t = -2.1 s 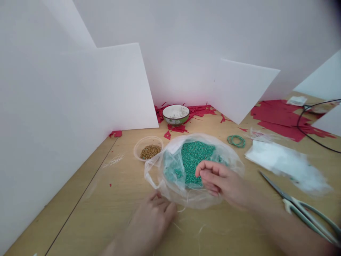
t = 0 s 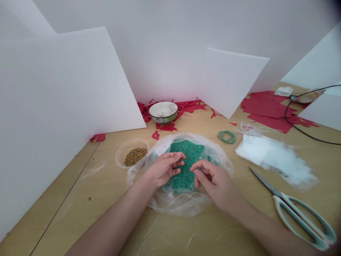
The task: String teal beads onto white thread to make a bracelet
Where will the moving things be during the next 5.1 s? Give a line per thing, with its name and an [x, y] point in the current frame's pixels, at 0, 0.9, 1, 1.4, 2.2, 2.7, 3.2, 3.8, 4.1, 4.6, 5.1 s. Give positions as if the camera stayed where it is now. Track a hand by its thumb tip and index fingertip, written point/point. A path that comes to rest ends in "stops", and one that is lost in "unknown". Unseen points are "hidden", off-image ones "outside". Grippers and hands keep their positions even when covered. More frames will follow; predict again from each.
white beading thread: [180, 200] [181, 198] [181, 198] [182, 200] [190, 191] [203, 167] [209, 160] [210, 158] [191, 165] [190, 161] [187, 166]
left hand: [184, 154]/[185, 157] [196, 161]/[195, 166] [196, 161]/[195, 166] [193, 160]/[196, 156] [201, 169]/[199, 173] [201, 172]/[203, 177] [188, 168]/[186, 176] [189, 166]/[188, 172] [190, 156]/[192, 163] [190, 154]/[192, 161] [184, 152]/[186, 157]
right hand: [194, 170]/[192, 173] [193, 167]/[194, 174] [194, 167]/[196, 172] [196, 162]/[200, 166] [198, 164]/[197, 166] [235, 145]/[237, 149] [286, 131]/[304, 129] [286, 130]/[303, 128] [199, 165]/[200, 166] [191, 172]/[191, 175] [190, 172]/[190, 174]

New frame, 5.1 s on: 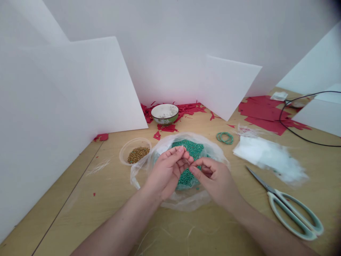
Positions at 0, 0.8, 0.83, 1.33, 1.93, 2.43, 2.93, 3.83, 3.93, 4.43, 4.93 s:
white beading thread: [188, 162] [191, 163] [194, 163] [207, 148] [183, 240] [174, 234] [177, 230] [180, 235] stops
left hand: [185, 148]/[187, 153] [182, 149]/[181, 150] [182, 149]/[183, 151] [171, 142]/[171, 143] [164, 221]/[166, 223] [153, 201]/[148, 211] [175, 175]/[173, 171] [179, 163]/[167, 171] [179, 162]/[169, 168] [179, 160]/[184, 159] [149, 183]/[157, 181]
right hand: [191, 167]/[191, 170] [214, 159]/[208, 152] [220, 156]/[213, 148] [300, 133]/[301, 132] [229, 197]/[221, 199] [198, 186]/[200, 191] [200, 185]/[200, 190] [199, 194]/[199, 198] stops

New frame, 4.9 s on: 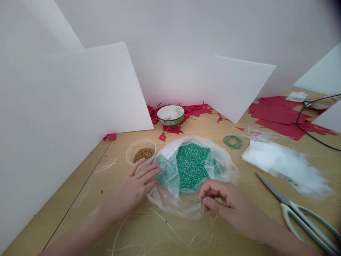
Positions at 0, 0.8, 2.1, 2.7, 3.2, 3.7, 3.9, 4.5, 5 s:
white beading thread: [182, 240] [178, 236] [193, 233] [190, 232] [184, 232] [172, 233] [182, 231] [182, 206] [182, 202]
plastic bag of teal beads: [190, 173] [192, 172] [189, 169] [187, 166] [189, 157] [182, 166] [182, 166] [182, 166] [187, 168]
left hand: [153, 184]/[161, 183] [157, 179]/[167, 179] [164, 183]/[164, 185] [166, 181]/[175, 173] [169, 159]/[169, 160] [202, 237]/[213, 192] [198, 223]/[195, 230] [177, 214]/[179, 214] [179, 177]/[181, 181]
right hand: [202, 199]/[202, 203] [199, 210]/[192, 200] [203, 205]/[192, 195] [231, 231]/[225, 240] unknown

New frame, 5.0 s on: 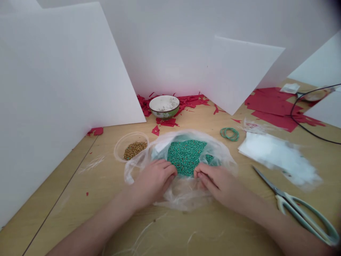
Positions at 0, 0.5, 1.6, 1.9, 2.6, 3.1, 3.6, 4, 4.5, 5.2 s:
white beading thread: [178, 203] [180, 202] [180, 205] [173, 206] [170, 208] [171, 208] stops
small handful of teal beads: hidden hidden [177, 161] [173, 167] [172, 169] stops
left hand: [174, 175]/[176, 178] [182, 163]/[183, 165] [174, 152]/[184, 154] [162, 155]/[178, 157] [159, 157]/[177, 157] [162, 158]/[178, 157] stops
right hand: [201, 174]/[199, 181] [206, 169]/[199, 172] [204, 171]/[201, 172] [195, 166]/[191, 169] [188, 170]/[184, 169] [190, 169]/[185, 170] [189, 170]/[182, 160] [190, 173]/[185, 171] [190, 173]/[185, 171] [189, 174]/[182, 170]

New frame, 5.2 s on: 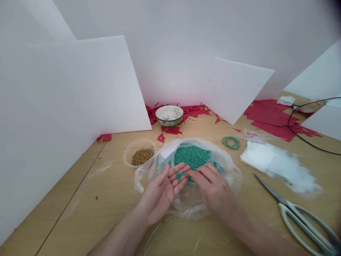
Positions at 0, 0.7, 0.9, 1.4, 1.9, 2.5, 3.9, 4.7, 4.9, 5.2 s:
white beading thread: [181, 213] [184, 211] [184, 211] [181, 210] [191, 206] [196, 202] [198, 211] [196, 200] stops
left hand: [170, 164]/[185, 164] [171, 165]/[184, 165] [177, 164]/[185, 158] [81, 116]/[67, 108] [152, 187]/[162, 182] [192, 172]/[189, 163] [179, 161]/[190, 161] [177, 159]/[191, 159] stops
right hand: [195, 179]/[189, 176] [196, 180]/[188, 175] [198, 180]/[189, 174] [200, 180]/[188, 176] [202, 177]/[191, 176] [202, 173]/[196, 172] [204, 174]/[196, 168] [202, 176]/[193, 170] stops

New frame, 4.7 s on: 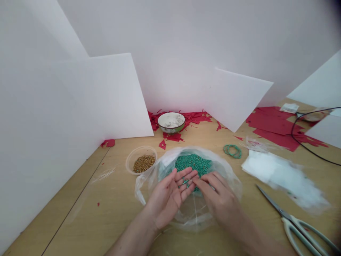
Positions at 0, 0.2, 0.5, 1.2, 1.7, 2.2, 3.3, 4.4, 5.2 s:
left hand: [177, 168]/[192, 169] [177, 168]/[192, 169] [177, 166]/[193, 167] [179, 167]/[192, 168] [180, 168]/[192, 168] [178, 166]/[191, 167] [185, 174]/[193, 171] [176, 163]/[192, 166] [174, 161]/[190, 165]
right hand: [202, 187]/[193, 181] [203, 187]/[193, 182] [203, 186]/[194, 183] [199, 185]/[191, 181] [200, 182]/[191, 174] [200, 183]/[191, 180] [200, 185]/[191, 174] [199, 187]/[189, 182] [201, 188]/[191, 182]

